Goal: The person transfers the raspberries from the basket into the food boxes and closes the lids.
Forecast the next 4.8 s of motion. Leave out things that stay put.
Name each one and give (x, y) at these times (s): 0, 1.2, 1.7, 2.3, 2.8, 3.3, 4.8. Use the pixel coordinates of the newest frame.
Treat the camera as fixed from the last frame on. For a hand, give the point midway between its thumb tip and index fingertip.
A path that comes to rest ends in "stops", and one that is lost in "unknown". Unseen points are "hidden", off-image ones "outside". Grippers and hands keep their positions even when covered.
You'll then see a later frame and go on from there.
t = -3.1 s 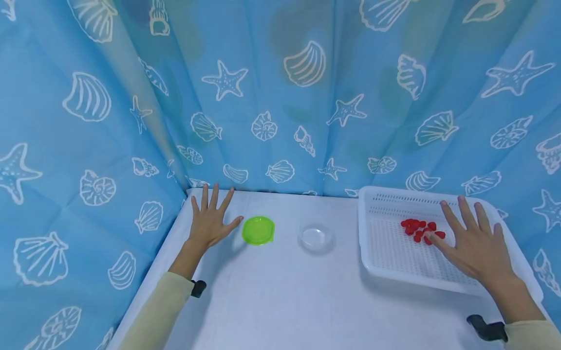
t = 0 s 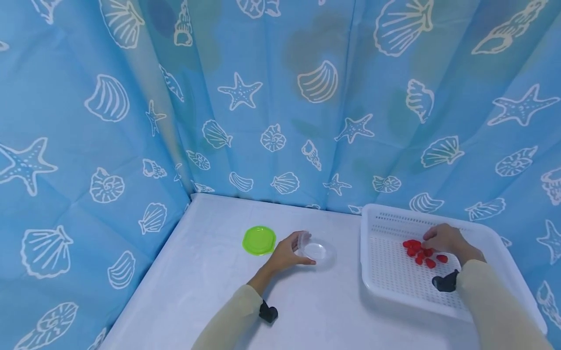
red raspberry: hidden hidden hidden (422, 231) (394, 216) (342, 217) (310, 241)

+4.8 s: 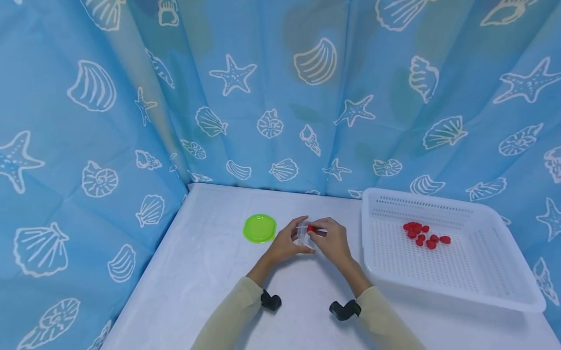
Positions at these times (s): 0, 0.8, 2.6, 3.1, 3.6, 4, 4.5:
red raspberry: (310, 228) hidden (311, 240) stops
right hand: (313, 227) (311, 226) (417, 227) unknown

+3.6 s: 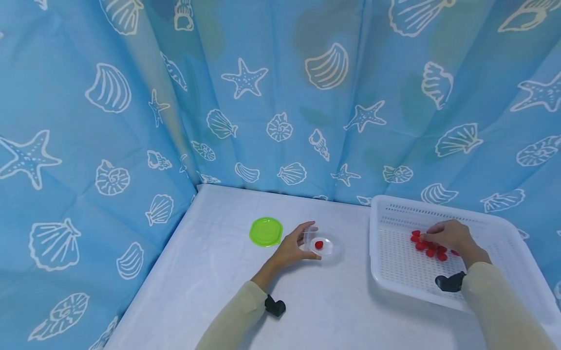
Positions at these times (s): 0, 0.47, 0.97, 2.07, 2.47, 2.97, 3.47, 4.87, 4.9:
red raspberry: hidden hidden hidden (422, 234) (413, 224) (374, 211) (333, 219) (319, 246) (320, 246)

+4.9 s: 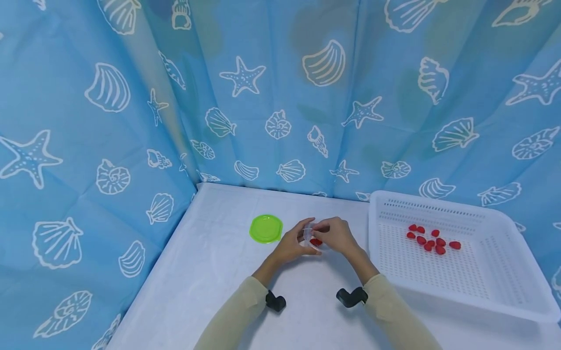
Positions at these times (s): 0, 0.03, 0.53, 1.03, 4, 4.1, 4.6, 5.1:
red raspberry: (440, 242) (440, 242) (440, 242) (440, 242) hidden (421, 223) (382, 208) (337, 217)
right hand: (316, 228) (316, 228) (343, 199) (406, 195) unknown

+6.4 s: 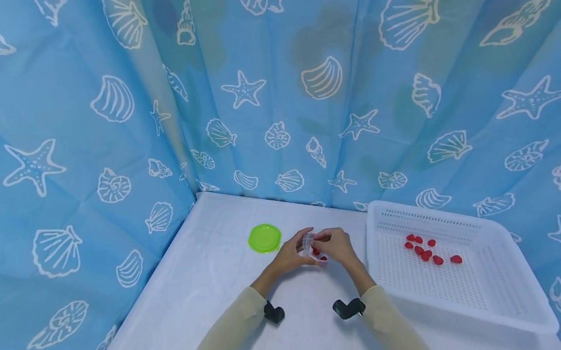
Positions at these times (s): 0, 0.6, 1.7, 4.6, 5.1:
right hand: (316, 238) (316, 238) (345, 212) unknown

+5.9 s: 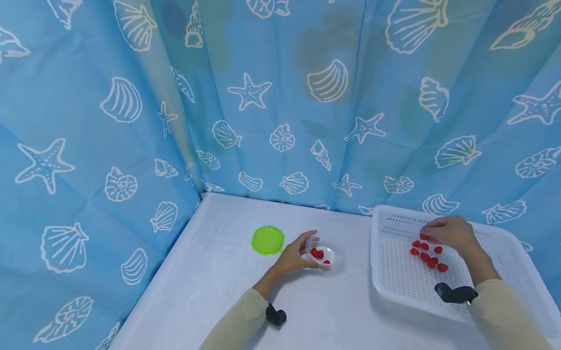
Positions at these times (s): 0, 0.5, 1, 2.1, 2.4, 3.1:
red raspberry: (424, 236) (379, 228) (360, 225) (326, 245) (324, 256) (324, 256)
right hand: (421, 230) (378, 219) (360, 217) (327, 236) (326, 238) (358, 215)

